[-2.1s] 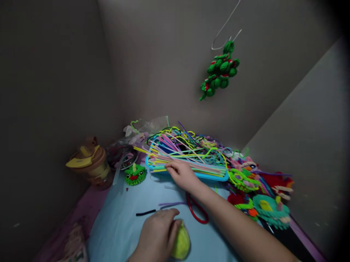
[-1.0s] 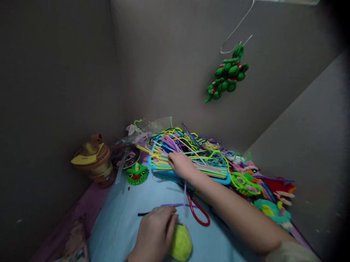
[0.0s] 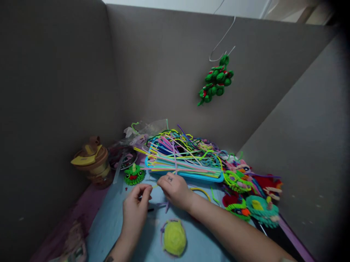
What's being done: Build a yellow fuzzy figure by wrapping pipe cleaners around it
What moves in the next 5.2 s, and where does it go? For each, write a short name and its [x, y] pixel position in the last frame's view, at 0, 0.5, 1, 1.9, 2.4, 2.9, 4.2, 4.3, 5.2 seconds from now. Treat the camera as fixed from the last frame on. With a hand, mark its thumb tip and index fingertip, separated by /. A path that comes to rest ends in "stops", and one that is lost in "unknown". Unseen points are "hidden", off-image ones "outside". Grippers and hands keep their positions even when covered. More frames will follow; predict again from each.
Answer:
yellow fuzzy figure with lilac frame: [174, 238] [174, 238] [174, 238] [174, 238] [174, 238] [174, 238] [169, 202] [170, 203] [179, 209]
pale yellow pipe cleaner: [156, 186] [127, 159] [227, 224] [232, 233] [241, 239] [253, 247] outside [231, 242] outside
left hand: [151, 187]/[151, 191] [93, 188]/[93, 194] [180, 226]/[181, 230] [179, 226]/[184, 221] unknown
right hand: [162, 185]/[158, 185] [179, 172]/[175, 167] [211, 221]/[199, 213] [211, 230]/[198, 229] unknown

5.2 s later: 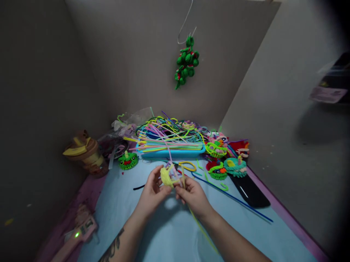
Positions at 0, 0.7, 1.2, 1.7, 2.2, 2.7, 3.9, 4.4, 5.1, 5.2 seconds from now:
yellow fuzzy figure with lilac frame: [168, 176] [161, 176] [152, 165] [166, 137] [171, 134] [171, 133] [175, 139] [171, 138] [163, 130] [163, 131]
pale yellow pipe cleaner: [192, 213] [195, 212] [216, 140] [189, 135] [181, 169] [179, 174] hidden [176, 172] [184, 133] [178, 137]
left hand: [170, 185]/[164, 166] [164, 186]/[153, 164] [156, 166]/[148, 156] [166, 133]/[165, 131] [161, 134]/[157, 129] [160, 137]/[160, 131] [169, 140]/[160, 128] [164, 138]/[158, 130] [165, 135]/[151, 126] [165, 136]/[151, 126]
right hand: [174, 185]/[175, 187] [186, 177]/[178, 178] [217, 143]/[211, 142] [177, 138]/[175, 137] [181, 135]/[182, 137] [178, 138]/[180, 140] unknown

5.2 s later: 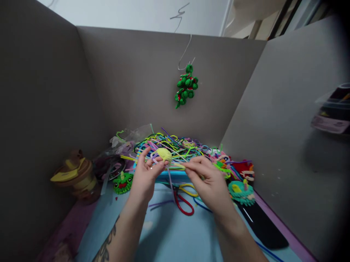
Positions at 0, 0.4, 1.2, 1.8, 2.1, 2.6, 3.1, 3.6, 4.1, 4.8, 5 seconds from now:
yellow fuzzy figure with lilac frame: [164, 155] [168, 155] [167, 155] [167, 154] [176, 157] [159, 151] [164, 153] [167, 154] [173, 174] [174, 177] [175, 176]
pale yellow pipe cleaner: [180, 164] [175, 165] [177, 163] [177, 168] [181, 169] [154, 208] [170, 207] [171, 207] [180, 131] [183, 129] [184, 143]
left hand: [166, 162]/[151, 148] [167, 163]/[156, 150] [167, 162]/[158, 150] [172, 170]/[168, 155] [177, 173]/[174, 156] [160, 160]/[152, 147] [164, 162]/[154, 150] [167, 162]/[157, 150] [173, 169]/[164, 157] [174, 169]/[165, 159] [175, 171]/[165, 159]
right hand: [187, 168]/[180, 167] [181, 168]/[175, 169] [185, 166]/[179, 167] [185, 171]/[178, 172] [187, 172]/[180, 172] [184, 169]/[177, 169] [164, 172]/[165, 169] [171, 170]/[163, 167] [174, 164]/[175, 169] [175, 164]/[178, 168] [175, 163]/[180, 168]

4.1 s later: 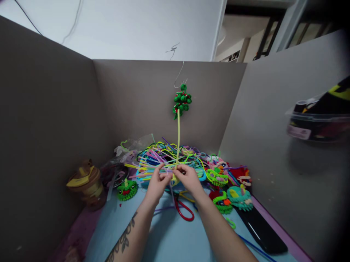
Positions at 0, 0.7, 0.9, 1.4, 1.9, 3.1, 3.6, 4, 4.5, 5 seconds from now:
yellow fuzzy figure with lilac frame: [173, 179] [174, 182] [175, 181] [174, 183] [172, 174] [172, 173] [171, 172] [171, 170] [176, 168] [176, 169]
pale yellow pipe cleaner: [178, 140] [181, 138] [183, 151] [182, 151] [167, 153] [167, 158] [165, 157] [163, 142] [190, 134] [214, 136]
right hand: [174, 170]/[175, 174] [174, 170]/[178, 174] [175, 169]/[179, 174] [174, 172]/[178, 174] [171, 177]/[166, 170] [172, 175]/[168, 170] [172, 175]/[169, 178] [174, 172]/[171, 175] [177, 174]/[183, 167] [180, 169]/[179, 168]

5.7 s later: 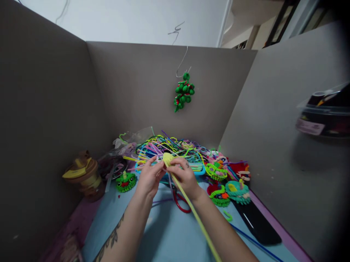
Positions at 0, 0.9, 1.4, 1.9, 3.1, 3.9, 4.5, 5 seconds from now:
yellow fuzzy figure with lilac frame: [168, 159] [160, 156] [162, 158] [163, 155] [166, 156] [165, 161] stops
pale yellow pipe cleaner: [192, 209] [177, 195] [170, 177] [171, 167] [181, 187] [185, 193] stops
left hand: [165, 161]/[158, 156] [158, 160]/[145, 156] [160, 161]/[151, 159] [159, 159]/[157, 157] [161, 160]/[155, 154] [160, 160]/[151, 154] [161, 160]/[150, 152] [162, 160]/[147, 152]
right hand: [172, 172]/[165, 171] [168, 171]/[167, 169] [163, 171]/[167, 173] [169, 164]/[167, 164] [172, 162]/[174, 167] [172, 164]/[174, 169] stops

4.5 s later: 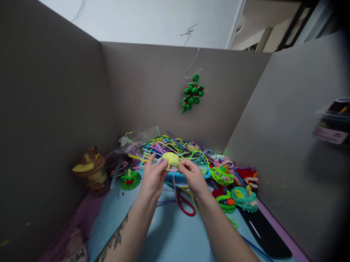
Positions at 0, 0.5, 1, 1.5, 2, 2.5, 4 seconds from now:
yellow fuzzy figure with lilac frame: [171, 160] [169, 160] [175, 158] [172, 161] [171, 160] [173, 163] [173, 177]
pale yellow pipe cleaner: [191, 194] [192, 195] [196, 199] [195, 195] [194, 191] [194, 188] [187, 187]
left hand: [168, 160]/[157, 152] [169, 160]/[154, 151] [164, 158]/[156, 149] [167, 161]/[160, 150] [170, 163]/[164, 152] [169, 164]/[169, 157] [177, 188]/[179, 165]
right hand: [178, 164]/[180, 170] [178, 165]/[179, 170] [183, 163]/[182, 167] [180, 166]/[177, 168] [179, 167]/[176, 168] [180, 167]/[183, 168] [178, 179]/[182, 179]

